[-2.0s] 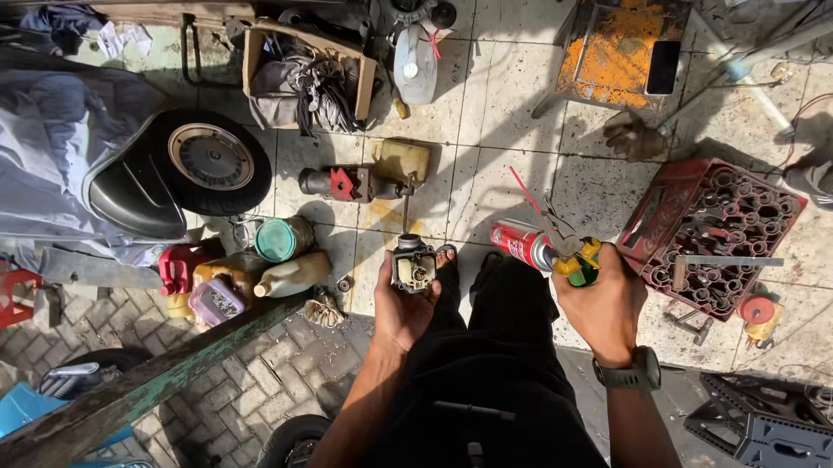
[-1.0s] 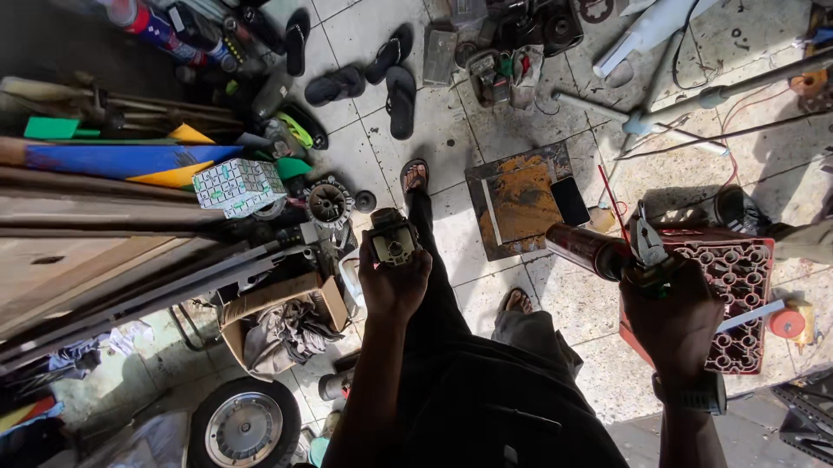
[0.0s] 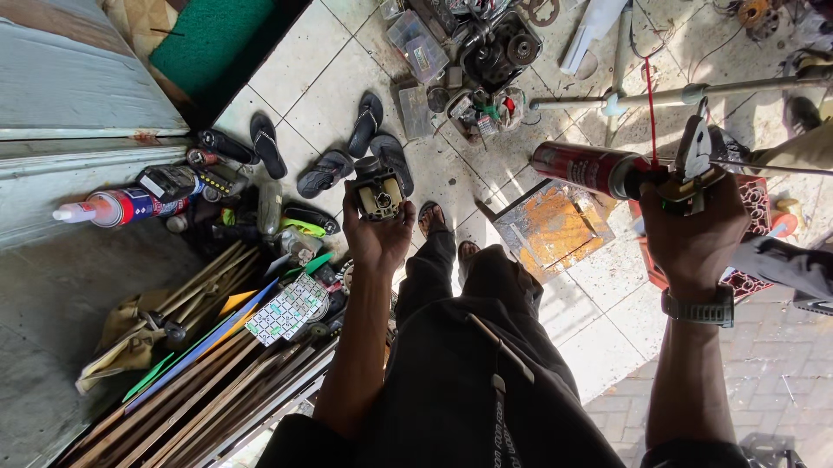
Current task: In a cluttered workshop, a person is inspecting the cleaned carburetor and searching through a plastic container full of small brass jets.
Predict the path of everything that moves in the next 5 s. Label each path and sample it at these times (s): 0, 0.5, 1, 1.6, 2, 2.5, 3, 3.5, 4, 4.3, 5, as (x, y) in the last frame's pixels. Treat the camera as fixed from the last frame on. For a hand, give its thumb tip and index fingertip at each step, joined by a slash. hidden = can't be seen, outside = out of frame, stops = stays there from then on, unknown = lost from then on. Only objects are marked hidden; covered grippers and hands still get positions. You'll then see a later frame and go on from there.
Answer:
carburetor with cream floats: (379, 195) (360, 199) (404, 101) (424, 74) (409, 79) (440, 81) (428, 72) (432, 75) (445, 59) (451, 56) (485, 50)
red spray can with straw: (588, 169) (584, 180) (579, 175) (617, 163) (594, 166) (590, 172) (588, 171) (608, 171) (624, 162) (626, 144) (570, 87)
green and yellow handled pliers: (690, 169) (670, 176) (664, 173) (702, 166) (683, 171) (677, 178) (677, 176) (695, 173) (723, 160) (724, 130) (610, 67)
left hand: (347, 189)/(378, 184) (331, 194)/(366, 182) (382, 83)/(426, 88) (408, 47)/(440, 62) (389, 53)/(427, 70) (422, 50)/(455, 70) (410, 38)/(439, 62) (415, 42)/(441, 64) (431, 23)/(453, 51) (433, 22)/(456, 47) (469, 35)/(488, 38)
right hand: (652, 186)/(684, 191) (641, 190)/(676, 203) (645, 185)/(668, 192) (681, 176)/(703, 193) (661, 185)/(680, 202) (652, 191)/(673, 216) (655, 192)/(670, 205) (673, 190)/(689, 206) (702, 175)/(718, 194) (699, 145)/(722, 160) (610, 72)/(619, 78)

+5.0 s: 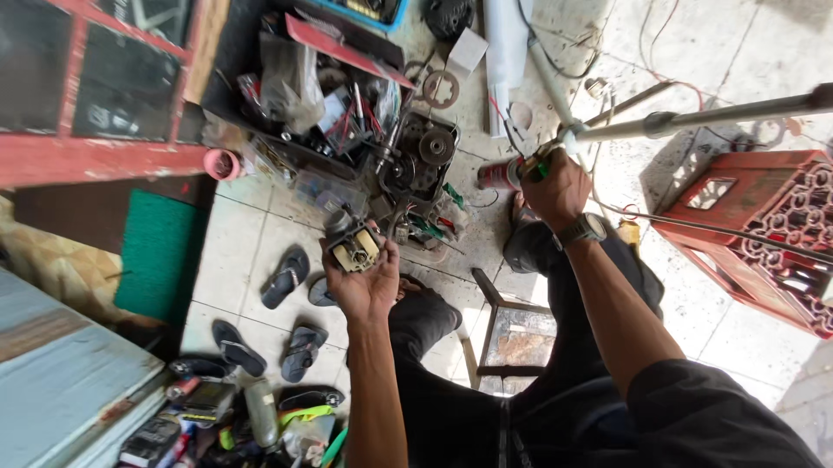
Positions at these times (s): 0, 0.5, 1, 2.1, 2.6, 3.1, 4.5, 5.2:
carburetor with cream floats: (353, 246) (396, 208) (417, 223) (413, 231) (416, 224) (420, 222) (423, 224) (431, 231)
red spray can with straw: (501, 175) (485, 164) (488, 168) stops
green and yellow handled pliers: (528, 159) (496, 144) (493, 157) (480, 201) (472, 193) (481, 229) (484, 283) (484, 283)
left hand: (321, 245)/(351, 228) (368, 206)/(383, 193) (393, 217)/(407, 214) (386, 226)/(401, 218) (391, 218)/(402, 211) (394, 218)/(406, 212) (404, 216)/(405, 204) (416, 245)/(410, 207)
right hand: (531, 164)/(547, 166) (505, 159)/(515, 149) (494, 166)/(505, 154) (477, 216)/(488, 210) (470, 210)/(484, 202) (477, 244)/(491, 241) (481, 183)/(472, 188) (467, 244)/(469, 235)

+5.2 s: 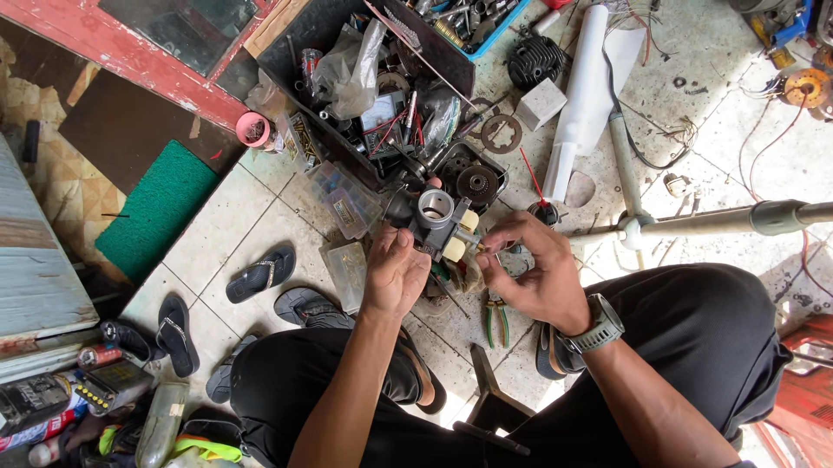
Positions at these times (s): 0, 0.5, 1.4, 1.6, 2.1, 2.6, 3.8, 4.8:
carburetor with cream floats: (437, 222) (437, 226) (441, 231) (439, 233) (441, 231) (441, 230) (433, 239) (432, 241)
small brass jet: (479, 246) (477, 246) (463, 248) (459, 254) (460, 251) (461, 251) (499, 257) (505, 260)
left hand: (409, 229)/(420, 183) (407, 232)/(415, 195) (404, 231)/(424, 212) (401, 232)/(425, 216) (405, 236)/(424, 218) (403, 228)/(426, 210) (394, 230)/(418, 217) (392, 232)/(415, 219)
right hand: (480, 259)/(486, 246) (476, 252)/(484, 243) (467, 249)/(469, 245) (456, 260)/(463, 250) (466, 245)/(473, 240) (462, 250)/(467, 241) (497, 261)/(505, 251) (505, 266)/(516, 252)

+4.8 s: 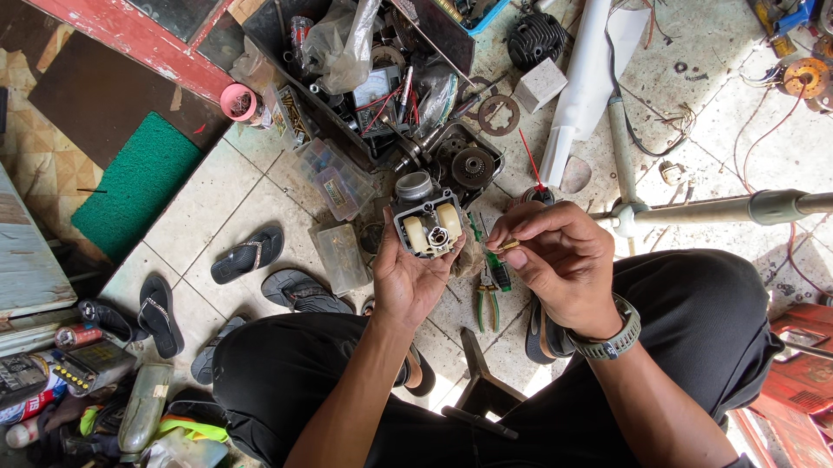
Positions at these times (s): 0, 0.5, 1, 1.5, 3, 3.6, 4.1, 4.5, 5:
carburetor with cream floats: (428, 224) (431, 226) (434, 225) (427, 217) (440, 215) stops
small brass jet: (508, 244) (507, 246) (500, 243) (502, 232) (460, 227) (462, 230) (464, 229) stops
left hand: (387, 213)/(411, 200) (389, 215)/(415, 201) (392, 213)/(419, 201) (387, 203)/(417, 196) (399, 200)/(427, 196) (409, 205)/(435, 206) stops
right hand: (508, 251)/(520, 236) (504, 252)/(519, 240) (496, 250)/(512, 238) (499, 239)/(515, 229) (460, 229)/(468, 227) stops

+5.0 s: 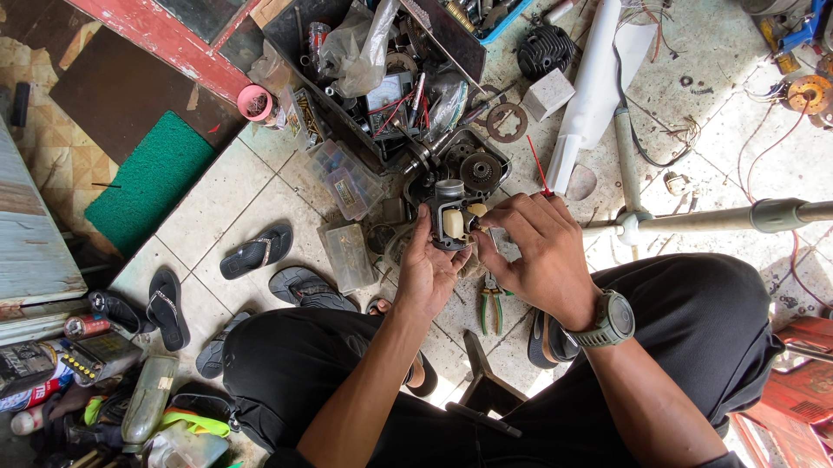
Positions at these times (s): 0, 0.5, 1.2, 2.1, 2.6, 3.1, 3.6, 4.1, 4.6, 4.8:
carburetor with cream floats: (454, 218) (422, 205) (366, 194) (314, 188) (283, 199) (295, 201) (312, 198) (317, 186) (299, 161) (316, 122)
dirty green and red rag: (469, 256) (469, 256) (469, 256) (449, 248) (469, 234) (444, 252) (430, 260) (443, 259) stops
left hand: (420, 202)/(442, 207) (379, 195)/(413, 191) (339, 194)/(372, 186) (281, 200)/(321, 185) (251, 219)/(295, 197) (260, 213)/(299, 203) (281, 205)/(315, 198) (282, 194)/(320, 190) (264, 166)/(302, 163) (282, 117)/(319, 118)
right hand: (476, 229)/(483, 227) (567, 181)/(571, 176) (728, 150)/(699, 147) (450, 262)/(477, 216) (482, 241)/(497, 217) (446, 265)/(454, 243) (427, 269)/(437, 251) (436, 265)/(444, 238) (573, 219)/(570, 197) (607, 119)/(608, 105)

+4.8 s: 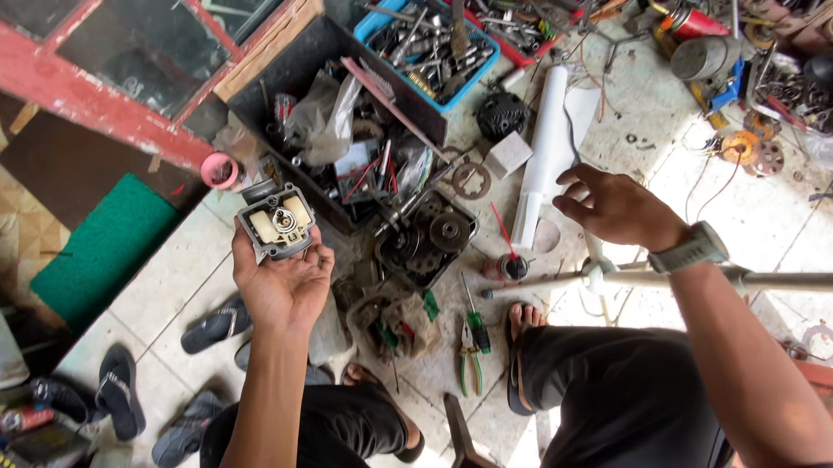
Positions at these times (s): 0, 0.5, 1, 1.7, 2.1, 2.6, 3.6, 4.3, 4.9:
carburetor with cream floats: (277, 220) (354, 185) (403, 202) (407, 201) (409, 202) (412, 203) stops
left hand: (241, 221)/(280, 214) (324, 177)/(350, 173) (373, 193)/(398, 194) (379, 194)/(408, 194) (380, 193)/(408, 195) (385, 193)/(414, 195) stops
right hand: (557, 201)/(557, 185) (472, 226)/(475, 204) (456, 232)/(460, 215) (451, 221)/(456, 209) (456, 218)/(460, 207) (459, 217)/(469, 206) (465, 214)/(471, 195) (476, 213)/(485, 201) (473, 211)/(482, 201)

